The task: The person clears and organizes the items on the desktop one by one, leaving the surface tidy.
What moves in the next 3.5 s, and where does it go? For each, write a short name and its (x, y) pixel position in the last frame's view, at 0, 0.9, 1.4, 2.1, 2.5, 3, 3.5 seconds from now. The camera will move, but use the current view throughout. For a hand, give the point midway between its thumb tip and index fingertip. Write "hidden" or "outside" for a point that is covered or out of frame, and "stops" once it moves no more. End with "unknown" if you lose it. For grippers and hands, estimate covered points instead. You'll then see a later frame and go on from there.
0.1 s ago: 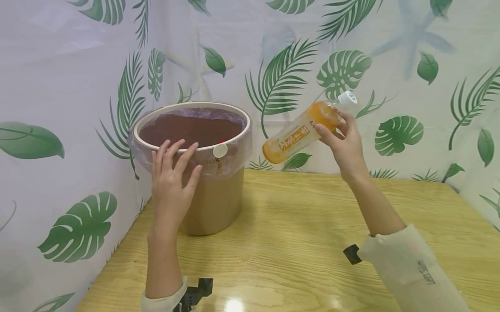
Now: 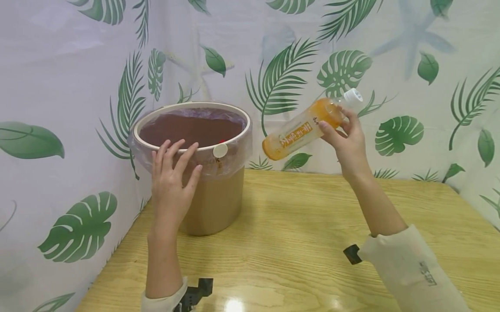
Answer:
plastic bottle with orange label and white cap: (309, 126) (304, 101) (282, 104) (256, 108) (239, 114) (227, 122) (206, 143)
right hand: (327, 118) (330, 102) (311, 104) (286, 106) (269, 110) (254, 115) (250, 120)

